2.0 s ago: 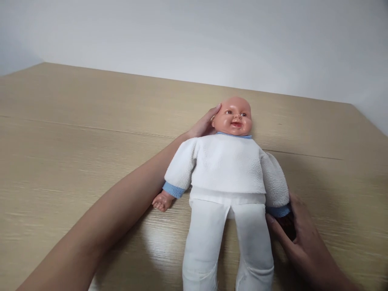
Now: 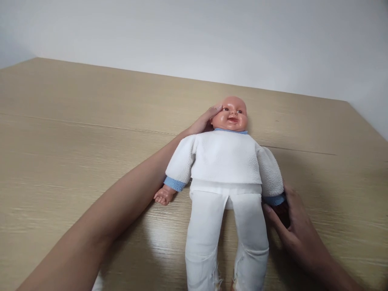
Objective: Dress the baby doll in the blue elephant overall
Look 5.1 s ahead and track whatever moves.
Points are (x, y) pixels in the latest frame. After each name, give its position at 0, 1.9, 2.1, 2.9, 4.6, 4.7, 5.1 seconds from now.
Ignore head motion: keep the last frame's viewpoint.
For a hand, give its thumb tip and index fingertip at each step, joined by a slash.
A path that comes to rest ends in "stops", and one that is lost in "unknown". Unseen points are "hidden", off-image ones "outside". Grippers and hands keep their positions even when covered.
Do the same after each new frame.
baby doll in white top: (226, 184) (228, 168) stops
left hand: (223, 104)/(232, 108) outside outside/(253, 273) unknown

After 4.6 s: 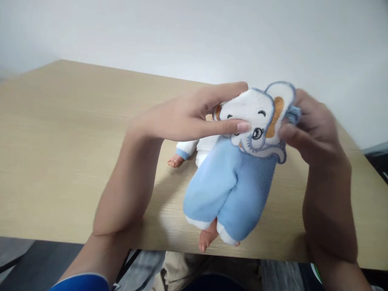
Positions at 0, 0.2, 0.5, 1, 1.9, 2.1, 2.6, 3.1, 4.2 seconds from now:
blue elephant overall: (239, 166) (237, 161) (253, 149) (232, 149) (252, 156) (250, 153) (254, 134) (260, 133) (225, 214)
left hand: (252, 137)/(245, 125) (253, 129)/(247, 118) (250, 136)/(242, 130) (267, 108)/(254, 110) (224, 150)/(211, 144) (243, 125)/(235, 131) (241, 131)/(233, 128) (255, 148)/(238, 139) (210, 211)/(206, 211)

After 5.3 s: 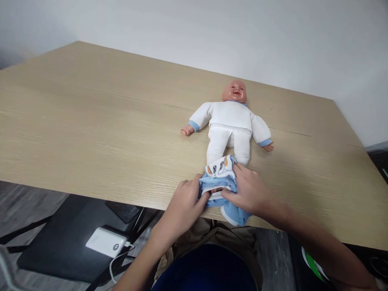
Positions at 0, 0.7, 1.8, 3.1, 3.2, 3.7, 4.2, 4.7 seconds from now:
blue elephant overall: (222, 188) (221, 168) (233, 175) (233, 173) (234, 174) (236, 175) (238, 174) (241, 173)
left hand: (208, 189)/(208, 188) (204, 170)/(203, 162) (233, 166)/(225, 157) (233, 175)/(239, 167) (236, 171)/(239, 162) (234, 180)/(236, 175) (229, 189)/(236, 181) (227, 186)/(236, 178)
right hand: (221, 187)/(223, 177) (224, 176)/(224, 167) (245, 174)/(245, 160) (254, 175)/(256, 157) (254, 182)/(247, 164) (255, 166)/(246, 168) (259, 162)/(249, 161) (259, 177)/(252, 175)

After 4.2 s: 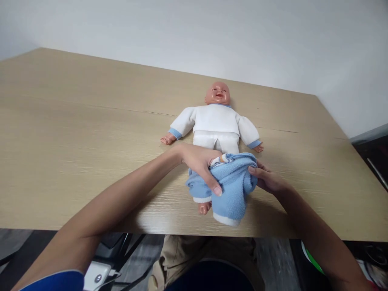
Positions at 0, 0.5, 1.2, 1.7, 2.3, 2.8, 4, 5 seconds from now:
blue elephant overall: (226, 184) (228, 183) (227, 177) (224, 176) (228, 180) (224, 196) (228, 184) (218, 169)
right hand: (247, 169)/(238, 167) (247, 186)/(241, 183) (244, 201)/(235, 187) (248, 187)/(242, 187) (235, 183)/(233, 175) (237, 205)/(237, 196) (235, 196)/(243, 184) (243, 158)/(241, 158)

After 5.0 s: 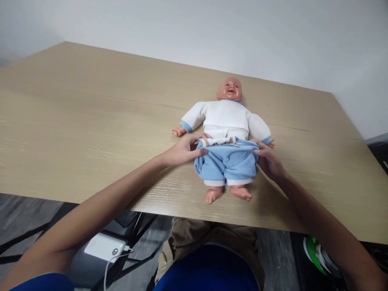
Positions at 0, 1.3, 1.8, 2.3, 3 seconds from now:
blue elephant overall: (226, 161) (221, 147) (222, 153) (220, 154) (220, 156)
left hand: (211, 155)/(208, 150) (220, 116)/(212, 116) (209, 122)/(201, 130) (211, 121)/(202, 128) (203, 131)/(199, 135)
right hand: (251, 151)/(249, 152) (239, 119)/(245, 124) (238, 127)/(239, 133) (236, 127)/(239, 134) (244, 141)/(245, 142)

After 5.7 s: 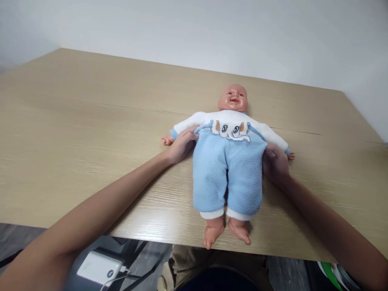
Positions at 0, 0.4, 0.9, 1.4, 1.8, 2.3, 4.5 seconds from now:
left hand: (201, 138)/(200, 138) (203, 130)/(201, 136) (198, 130)/(199, 130) (199, 132)/(200, 133) (200, 139)/(202, 135) (187, 127)/(190, 128) (222, 111)/(220, 113)

